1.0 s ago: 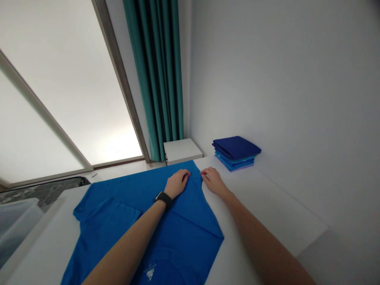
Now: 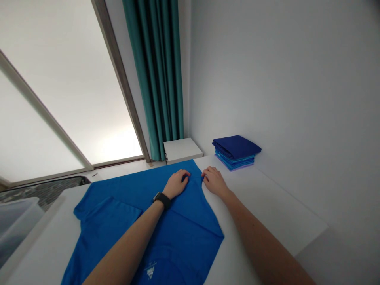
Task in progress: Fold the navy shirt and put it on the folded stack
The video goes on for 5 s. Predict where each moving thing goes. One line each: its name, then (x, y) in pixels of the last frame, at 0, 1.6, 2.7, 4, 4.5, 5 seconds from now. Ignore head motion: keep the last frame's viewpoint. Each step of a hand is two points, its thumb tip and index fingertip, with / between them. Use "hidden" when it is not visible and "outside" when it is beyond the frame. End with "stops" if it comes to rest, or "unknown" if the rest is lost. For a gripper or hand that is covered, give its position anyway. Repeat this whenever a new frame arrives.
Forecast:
left hand: (187, 177)/(190, 176) (181, 170)/(185, 164) (181, 170)/(184, 164) (183, 170)/(184, 163) (183, 170)/(184, 163) (182, 169)/(185, 169)
right hand: (206, 177)/(202, 178) (200, 162)/(199, 165) (187, 160)/(189, 158) (192, 165)/(191, 160) (203, 174)/(197, 174) (200, 178)/(199, 177)

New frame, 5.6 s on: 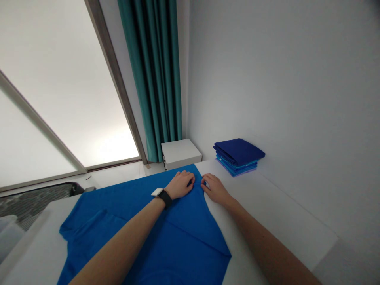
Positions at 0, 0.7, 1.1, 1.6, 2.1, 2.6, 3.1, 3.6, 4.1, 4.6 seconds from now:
left hand: (192, 183)/(194, 184) (197, 191)/(200, 182) (208, 227)/(211, 204) (202, 223)/(203, 200) (162, 216)/(166, 213) (162, 222)/(170, 214) stops
right hand: (203, 185)/(201, 185) (203, 185)/(201, 184) (203, 184)/(202, 184) (202, 185)/(201, 183) (182, 204)/(185, 186) (190, 195)/(189, 182) (199, 186)/(198, 176) (190, 219)/(192, 196) (194, 233)/(192, 207) (189, 232)/(186, 206)

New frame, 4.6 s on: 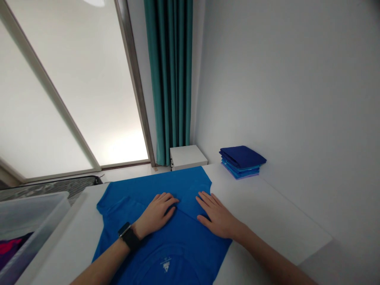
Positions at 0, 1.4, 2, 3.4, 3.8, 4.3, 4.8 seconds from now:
left hand: (174, 207)/(180, 203) (88, 220)/(96, 208) (103, 209)/(111, 203) (97, 224)/(100, 224) outside outside outside
right hand: (197, 216)/(195, 198) (146, 244)/(143, 226) (147, 246)/(143, 228) (148, 246)/(145, 229) (145, 251)/(138, 237) (145, 255)/(136, 244) (146, 254)/(135, 245)

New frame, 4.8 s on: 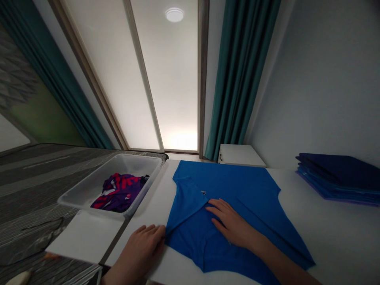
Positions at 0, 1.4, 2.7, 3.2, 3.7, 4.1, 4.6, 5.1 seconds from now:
left hand: (158, 238)/(162, 242) (175, 176)/(178, 175) (178, 180)/(180, 179) (177, 177)/(178, 178) (175, 180)/(178, 177) (170, 178)/(172, 179) stops
right hand: (214, 220)/(205, 210) (215, 215)/(207, 211) (187, 177)/(187, 176) (184, 175)/(183, 176) (186, 176)/(184, 172) (184, 185)/(182, 176) (181, 193)/(180, 181) (183, 194)/(183, 181)

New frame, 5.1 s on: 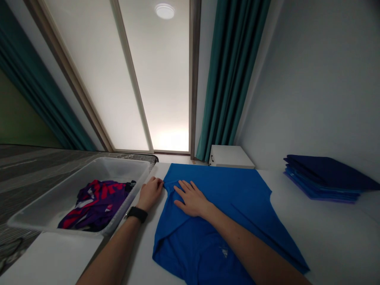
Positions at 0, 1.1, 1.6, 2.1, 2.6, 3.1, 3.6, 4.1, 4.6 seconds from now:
left hand: (162, 182)/(163, 185) (171, 191)/(171, 181) (167, 186)/(169, 180) (180, 205)/(180, 189) (162, 186)/(167, 181) (164, 184)/(168, 181) (165, 185)/(169, 184) (165, 183)/(167, 185) (165, 186)/(167, 187)
right hand: (175, 202)/(174, 187) (188, 189)/(189, 179) (189, 189)/(188, 179) unknown

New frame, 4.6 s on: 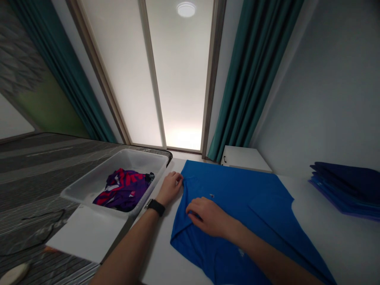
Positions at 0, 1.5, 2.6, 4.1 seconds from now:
left hand: (181, 180)/(183, 181) (172, 239)/(179, 230) (167, 240)/(169, 244) (175, 238)/(171, 234)
right hand: (190, 215)/(188, 215) (218, 200)/(213, 196) (217, 204)/(213, 201) (244, 188)/(239, 192)

